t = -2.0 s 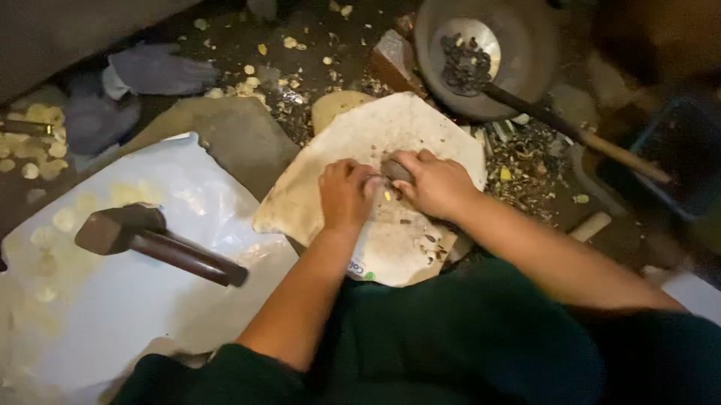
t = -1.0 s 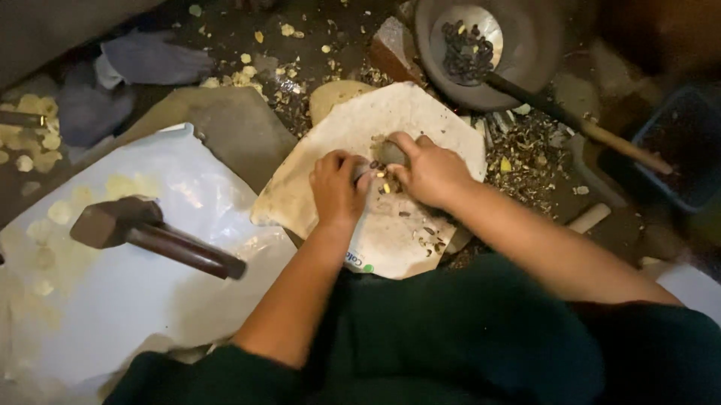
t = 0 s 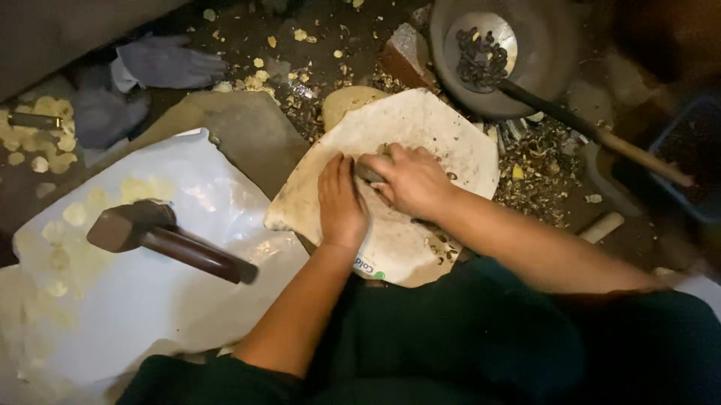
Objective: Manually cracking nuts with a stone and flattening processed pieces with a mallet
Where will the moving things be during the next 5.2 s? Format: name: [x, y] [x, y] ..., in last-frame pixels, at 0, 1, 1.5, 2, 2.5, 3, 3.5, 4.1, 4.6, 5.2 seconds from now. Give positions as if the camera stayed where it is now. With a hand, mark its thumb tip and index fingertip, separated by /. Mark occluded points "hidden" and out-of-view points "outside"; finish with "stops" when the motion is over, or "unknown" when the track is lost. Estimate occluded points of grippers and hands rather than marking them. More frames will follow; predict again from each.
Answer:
round grey stone: [371, 170] [395, 130] stops
handful of yellow nut kernels: [402, 193] [402, 193] [402, 193] [402, 193] [402, 193] [402, 193] [402, 193] [402, 193] [395, 199] [345, 181]
left hand: [355, 183]/[350, 156] [357, 193]/[350, 159] [357, 190]/[357, 161] [382, 179]/[384, 179] [383, 203]/[392, 192] [362, 170]/[364, 170] [392, 186]/[397, 181] [375, 203]/[373, 198] [368, 178]/[381, 187] [343, 153]/[352, 155]
right hand: [381, 186]/[364, 158] [366, 175]/[366, 173] [448, 167]/[452, 159] [435, 187]/[433, 181] [431, 199]/[425, 184] [439, 196]/[436, 190] [445, 185]/[438, 175] [422, 206]/[417, 191] [405, 195]/[398, 188] [423, 191]/[414, 177]

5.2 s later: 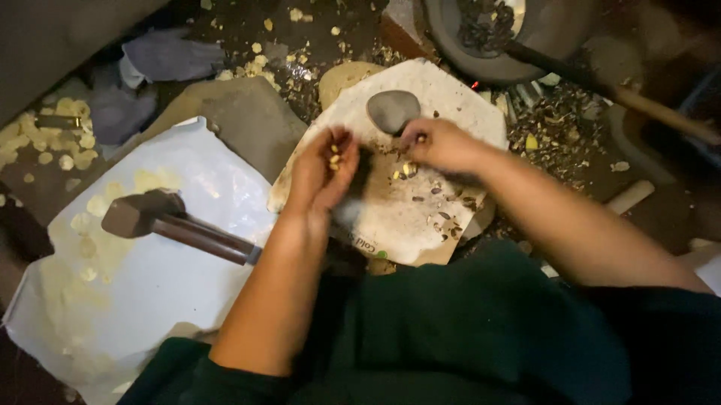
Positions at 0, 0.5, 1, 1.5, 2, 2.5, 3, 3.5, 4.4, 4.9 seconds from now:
dark brown mallet: [163, 220] [163, 220] [163, 220] [163, 220] [150, 220] [209, 158] [197, 152] [171, 154] [187, 179] [179, 163]
handful of yellow nut kernels: [335, 159] [340, 160] [346, 161] [335, 176] outside hidden hidden hidden hidden hidden
left hand: [331, 130]/[340, 132] [391, 178]/[396, 164] [343, 138]/[358, 139] [356, 140]/[367, 146] outside/[25, 208] [199, 169]/[205, 163] [188, 205]/[170, 190] [188, 196]/[181, 192] [162, 210]/[154, 204] [154, 192]/[155, 187]
right hand: [413, 162]/[404, 149] [422, 171]/[417, 166] [408, 181]/[398, 177] [395, 141]/[389, 126] [190, 243]/[202, 201] [231, 174]/[256, 153] [223, 170]/[246, 155] [202, 173]/[226, 155] [216, 198]/[234, 175] [212, 184]/[225, 157]

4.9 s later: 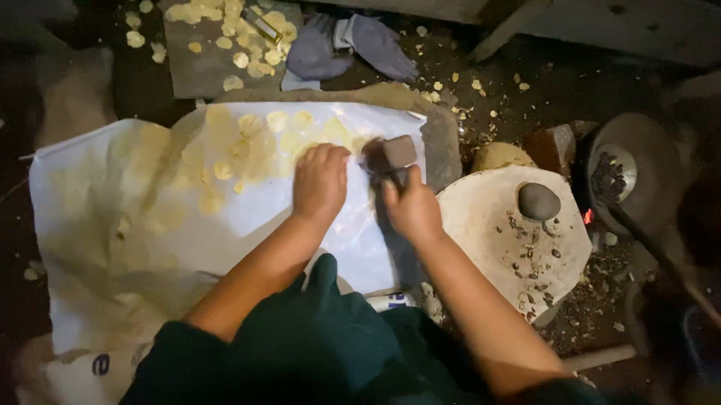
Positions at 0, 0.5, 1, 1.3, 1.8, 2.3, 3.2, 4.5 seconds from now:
dark brown mallet: [392, 160] [388, 161] [388, 172] [374, 159] [374, 148] [354, 172] [337, 175] [392, 196]
left hand: [346, 160]/[349, 156] [333, 180]/[343, 173] [340, 178]/[345, 161] [318, 189]/[317, 178] [328, 182]/[321, 178] [306, 194]/[302, 186] [299, 175]/[298, 169] [359, 151]/[381, 135]
right hand: [386, 187]/[409, 175] [384, 188]/[408, 174] [386, 204]/[401, 203] [376, 186]/[398, 181] [376, 179]/[396, 175] [357, 200]/[378, 189] [348, 205]/[367, 189] [635, 223]/[641, 226]

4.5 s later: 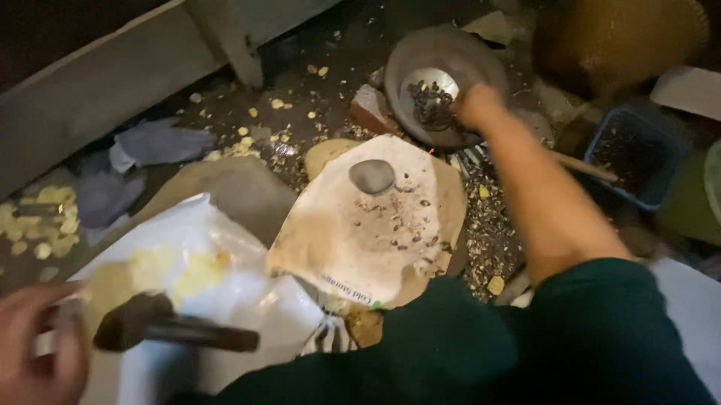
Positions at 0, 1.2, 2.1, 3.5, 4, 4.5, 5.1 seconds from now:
round grey stone: [372, 175] [372, 175] [381, 204] [379, 211] [371, 194] [368, 197] [355, 198]
handful of dark roasted nuts: hidden hidden hidden [354, 210] [345, 215] [352, 211] [339, 210]
left hand: [68, 317]/[71, 292] [324, 205]/[325, 203] [362, 218]/[362, 207] [359, 215]/[354, 208] [350, 225]/[348, 212] [358, 215]/[354, 210] [342, 216]/[340, 208]
right hand: [456, 109]/[465, 106] [382, 223]/[372, 215] [388, 213]/[379, 188] [381, 223]/[380, 198] [376, 207]/[373, 181] [374, 208]/[369, 181] [364, 213]/[362, 192]

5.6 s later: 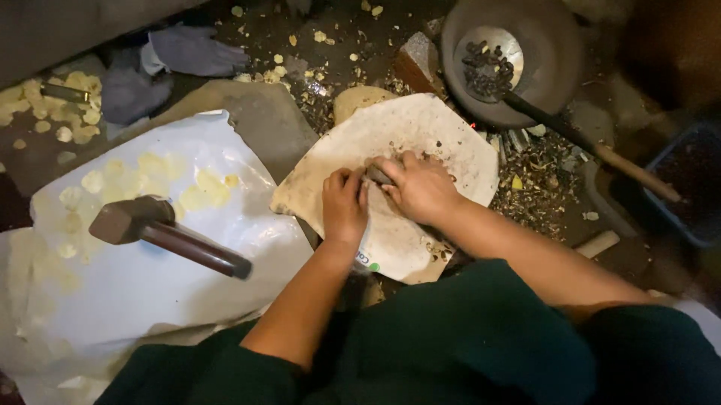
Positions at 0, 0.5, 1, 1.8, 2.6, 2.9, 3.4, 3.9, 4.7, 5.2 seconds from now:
round grey stone: [380, 172] [388, 168] [385, 163] [433, 121] stops
dark brown mallet: [152, 226] [152, 226] [152, 226] [152, 226] [152, 226] [152, 226] [152, 226] [172, 195] [231, 126] [193, 113]
stained cream sack mat: [393, 186] [393, 186] [393, 186] [393, 186] [393, 186] [393, 186] [385, 185] [371, 152] stops
handful of yellow nut kernels: [397, 191] [397, 191] [397, 191] [397, 191] [387, 204] [383, 209] outside hidden hidden hidden
left hand: [367, 186]/[364, 170] [368, 179]/[375, 162] [375, 187]/[371, 166] [378, 185]/[384, 173] [358, 168]/[368, 168] [384, 178]/[385, 188] [24, 76]/[65, 59] [153, 183]/[146, 170] [170, 173]/[168, 162] [201, 151]/[197, 147]
right hand: [388, 187]/[382, 162] [397, 186]/[395, 159] [395, 183]/[390, 153] [400, 204]/[405, 196] [385, 198]/[384, 191] [385, 189]/[382, 167] [279, 209]/[284, 211] [190, 219]/[212, 198] [244, 154]/[269, 140] [213, 139]/[239, 124]

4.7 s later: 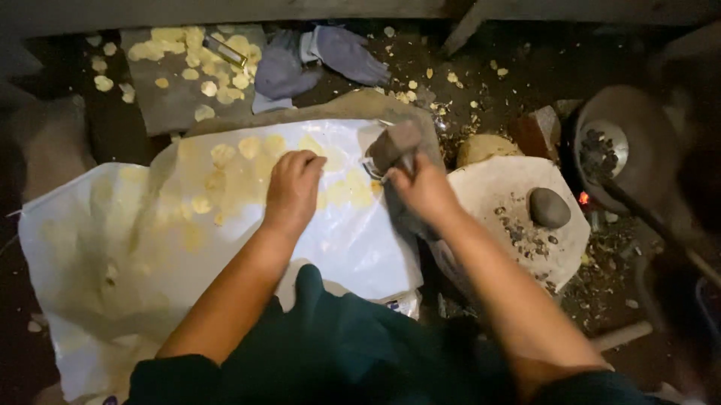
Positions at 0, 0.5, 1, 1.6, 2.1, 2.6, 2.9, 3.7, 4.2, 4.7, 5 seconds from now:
dark brown mallet: [395, 152] [386, 133] [364, 142] [377, 99] [341, 107] [334, 82] [350, 123] [438, 101] [399, 83] [384, 112] [362, 120]
white plastic sheet: [220, 239] [220, 239] [220, 239] [220, 239] [220, 239] [220, 239] [220, 239] [220, 239] [220, 239] [205, 228] [206, 223]
left hand: [322, 170]/[325, 160] [344, 158]/[341, 152] [304, 179]/[301, 165] [327, 135]/[332, 114] [208, 140]/[229, 129] [274, 174]/[271, 167] [259, 195]/[253, 182] [367, 137]/[366, 120] [216, 171]/[190, 147] [244, 197]/[210, 157] [261, 179]/[230, 141]
right hand: [388, 177]/[408, 172] [383, 159]/[403, 153] [363, 165]/[384, 158] [368, 133]/[393, 125] [345, 135]/[365, 129] [339, 111]/[360, 103] [348, 148]/[372, 141] [419, 135]/[441, 146] [385, 115]/[414, 114] [377, 142]/[402, 139] [355, 149]/[380, 139]

